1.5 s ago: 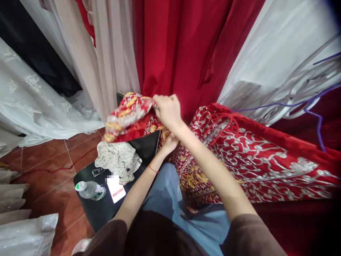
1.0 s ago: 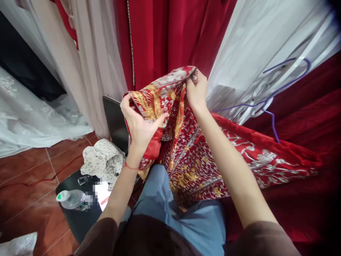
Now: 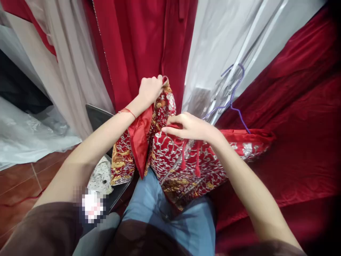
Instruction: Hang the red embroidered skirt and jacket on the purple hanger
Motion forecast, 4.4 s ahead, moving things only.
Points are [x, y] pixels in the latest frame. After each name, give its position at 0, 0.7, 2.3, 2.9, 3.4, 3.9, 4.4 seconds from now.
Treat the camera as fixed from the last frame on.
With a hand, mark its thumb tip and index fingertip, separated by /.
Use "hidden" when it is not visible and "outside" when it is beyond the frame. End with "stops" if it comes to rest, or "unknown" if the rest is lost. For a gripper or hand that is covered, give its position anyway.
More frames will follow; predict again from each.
red and gold embroidered jacket: [143, 132] [151, 151] [177, 127] [176, 138] [169, 136] [171, 131] [176, 133]
left hand: [169, 93]/[162, 86] [220, 114]/[206, 114] [200, 134]/[200, 124] [207, 117]/[198, 101] [204, 112]/[195, 112] [200, 109]/[194, 115] [205, 117]/[194, 118]
right hand: [163, 128]/[171, 132] [218, 124]/[217, 126] [227, 114]/[224, 124] [217, 121]/[221, 128] [214, 122]/[224, 130] unknown

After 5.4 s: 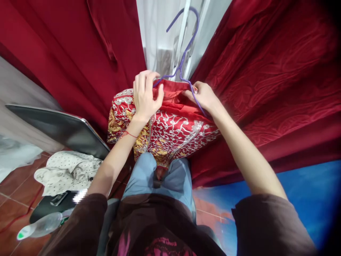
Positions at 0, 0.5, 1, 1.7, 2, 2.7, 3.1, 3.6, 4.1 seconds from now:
red and gold embroidered jacket: [136, 119] [145, 113] [146, 110] [153, 110] [154, 108] [162, 122] [161, 123] [169, 124] [163, 121]
left hand: [167, 88]/[164, 79] [201, 96]/[195, 94] [196, 93]/[195, 95] [194, 102]/[196, 100] [195, 118]/[195, 104] [192, 95]/[200, 91] [164, 107]/[146, 92] [154, 99]/[151, 110] [162, 90]/[158, 97]
right hand: [182, 92]/[189, 94] [206, 107]/[208, 104] [207, 116]/[213, 112] [210, 147]/[213, 150] [198, 145]/[204, 146] [176, 137]/[175, 136] [186, 118]/[189, 121] [186, 107]/[182, 109] [165, 108]/[169, 111]

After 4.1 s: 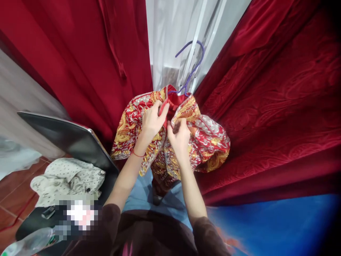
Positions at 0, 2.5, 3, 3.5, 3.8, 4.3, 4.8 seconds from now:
red and gold embroidered jacket: [168, 135] [168, 131] [169, 127] [173, 127] stops
left hand: [168, 106]/[164, 113] [145, 157]/[144, 157] [153, 170]/[153, 168] [156, 175]/[156, 172] stops
right hand: [170, 123]/[174, 126] [170, 169]/[169, 172] [165, 175]/[166, 174] unknown

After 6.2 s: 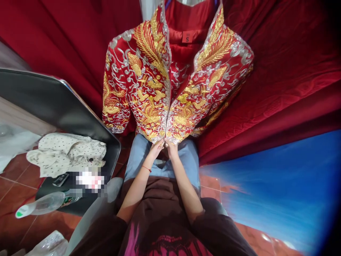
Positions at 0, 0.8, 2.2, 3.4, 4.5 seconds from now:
red and gold embroidered jacket: [172, 85] [173, 85] [172, 85] [170, 90] [173, 93]
right hand: [165, 138]/[166, 138] [162, 139]/[165, 143] [169, 104]/[166, 107] [175, 59]/[180, 75] [225, 58]/[241, 69]

